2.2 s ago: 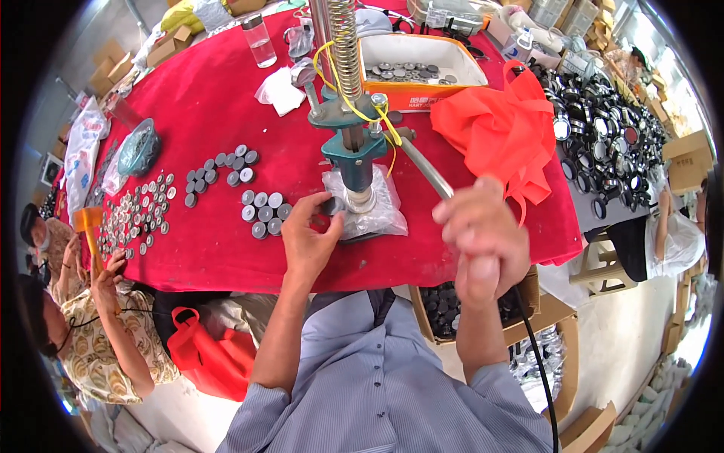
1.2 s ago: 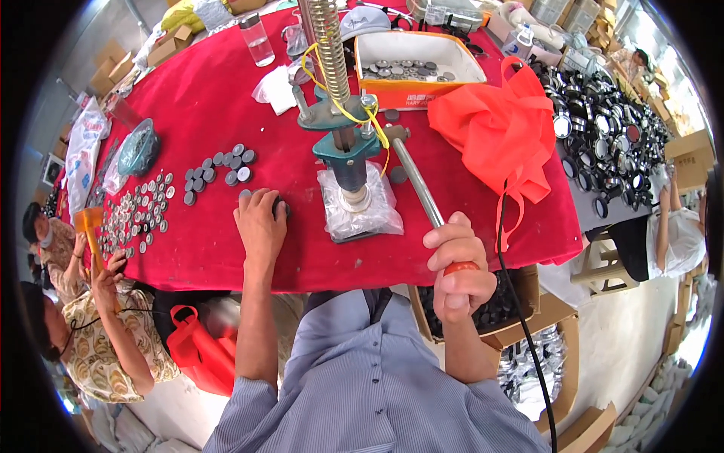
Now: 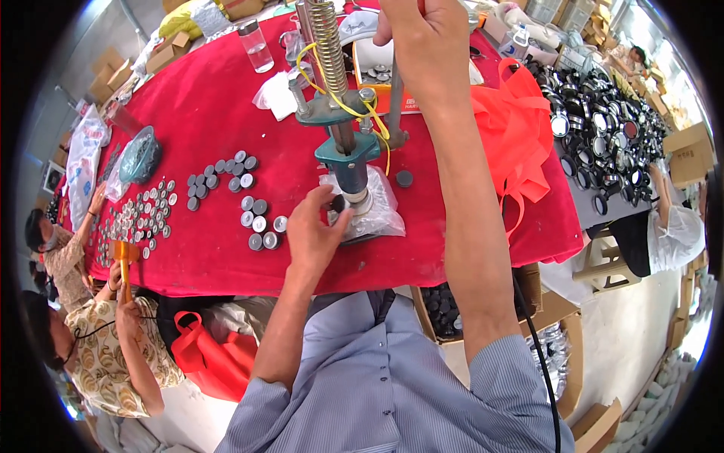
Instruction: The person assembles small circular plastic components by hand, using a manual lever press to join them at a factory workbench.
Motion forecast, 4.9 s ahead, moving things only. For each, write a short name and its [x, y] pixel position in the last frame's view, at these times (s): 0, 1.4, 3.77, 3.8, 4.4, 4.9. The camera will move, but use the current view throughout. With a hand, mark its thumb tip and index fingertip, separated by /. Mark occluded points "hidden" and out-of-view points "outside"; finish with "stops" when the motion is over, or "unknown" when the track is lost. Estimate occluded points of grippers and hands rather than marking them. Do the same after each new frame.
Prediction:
metal press lever with red knob: [397, 82] [420, 168] [411, 88] [411, 87] [434, 199] [452, 205]
gray round plastic cap: [337, 204] [359, 208] hidden hidden hidden hidden
gray round plastic cap: [281, 224] [326, 210] hidden hidden hidden hidden
gray round plastic cap: [270, 240] [270, 240] [346, 206] [347, 206] hidden hidden
gray round plastic cap: [256, 241] [256, 241] [256, 241] [256, 241] [256, 241] [274, 241]
left hand: [348, 212]/[329, 187] [346, 211]/[322, 182] [364, 208]/[346, 181] [366, 208]/[349, 181] [265, 242]/[249, 230] [283, 241]/[266, 231]
right hand: outside [467, 223]/[465, 194] [421, 9]/[409, 12] [423, 14]/[410, 12] [469, 301]/[474, 265] [487, 251]/[492, 222]

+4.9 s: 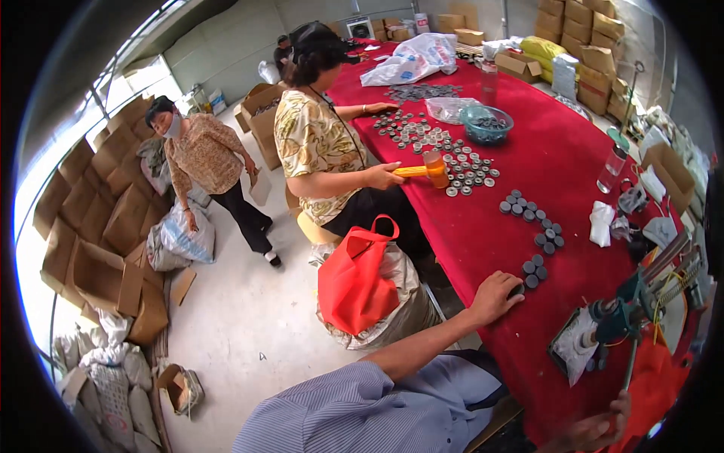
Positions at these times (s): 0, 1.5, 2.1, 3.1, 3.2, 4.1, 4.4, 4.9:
metal press lever with red knob: [626, 385] [628, 369] [658, 343] [624, 371] [625, 368] [674, 313] [646, 356] [631, 368]
gray round plastic cap: [532, 281] hidden [553, 294] [609, 338] [609, 338] hidden hidden hidden
gray round plastic cap: [528, 267] [528, 267] [528, 267] [535, 264] [532, 267] [594, 330] [605, 338] [605, 338]
left hand: [518, 296]/[520, 279] [542, 297]/[549, 280] [535, 295]/[540, 276] [519, 262]/[527, 250] [517, 265]/[525, 254] [573, 342]/[585, 313] [550, 286]/[558, 273] [528, 271]/[539, 262]
right hand: [609, 423]/[623, 413] [581, 421]/[595, 415] [654, 344]/[669, 337] [581, 421]/[592, 415] [584, 418]/[595, 414] [703, 276]/[702, 274] [612, 409]/[632, 393] [593, 410]/[608, 406]

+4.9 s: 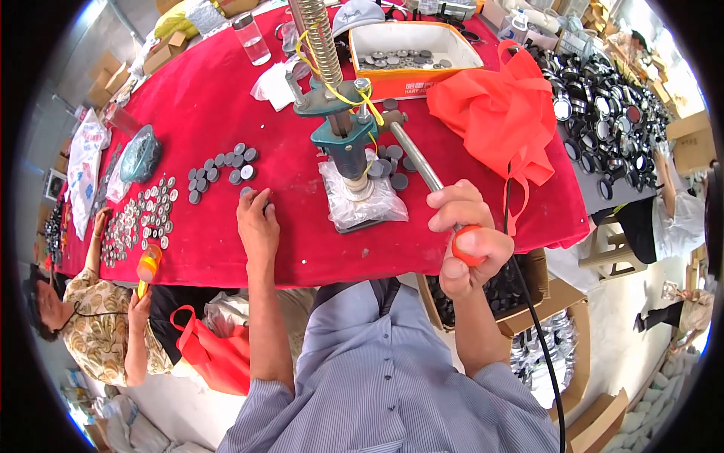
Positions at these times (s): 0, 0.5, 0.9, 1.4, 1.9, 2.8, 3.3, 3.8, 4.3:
metal press lever with red knob: [429, 177] [399, 67] [395, 76] [422, 182] [407, 92] [423, 178] [421, 150] [423, 139] [421, 119]
gray round plastic cap: [267, 207] [326, 194] [345, 189] [358, 190] [358, 190] hidden hidden hidden hidden
gray round plastic cap: [247, 193] [247, 193] [247, 193] [248, 196] [323, 193] hidden hidden hidden hidden
gray round plastic cap: [235, 177] [235, 177] [235, 177] [235, 177] [235, 177] [333, 200] [341, 198] hidden hidden
left hand: [268, 206]/[265, 189] [334, 201]/[311, 174] [364, 191]/[339, 170] [255, 200]/[244, 185] [336, 200]/[317, 177] [357, 200]/[327, 166] [362, 194]/[327, 163] [410, 180]/[410, 160] [394, 176]/[393, 170]
right hand: [441, 267]/[457, 239] outside outside [439, 281]/[452, 256] [412, 36]/[414, 2] [426, 273]/[454, 252] [429, 203]/[465, 187] [429, 179]/[456, 148] [422, 120]/[446, 85]

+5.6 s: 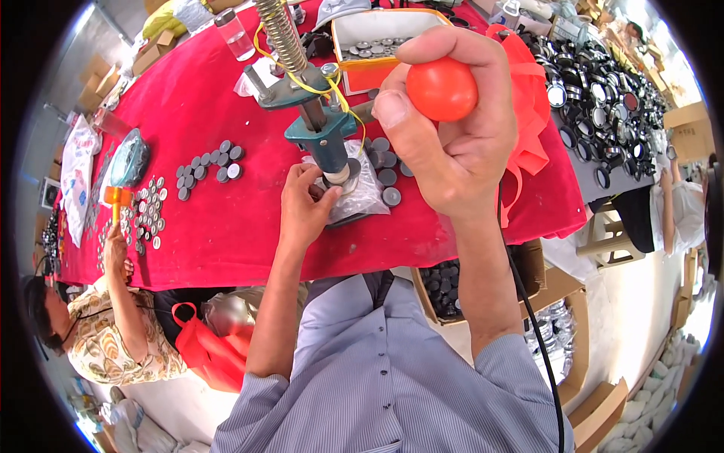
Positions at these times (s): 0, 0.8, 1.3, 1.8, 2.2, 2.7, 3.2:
metal press lever with red knob: [396, 104] [406, 169] [373, 32] [367, 34] stops
gray round plastic cap: [317, 191] [322, 187] [304, 210] [298, 223] [286, 206] [327, 220] [393, 213]
gray round plastic cap: hidden hidden hidden hidden [369, 168] [407, 154] hidden
left hand: [338, 192]/[329, 173] [343, 189]/[328, 171] [308, 221]/[301, 196] [290, 236]/[299, 205] [293, 217]/[303, 191] [330, 223]/[336, 223] [393, 229]/[384, 216]
right hand: [384, 98]/[408, 41] [414, 254]/[444, 244] outside [411, 110]/[422, 85] [360, 177]/[357, 149] [400, 160]/[406, 139] [373, 168]/[371, 153]

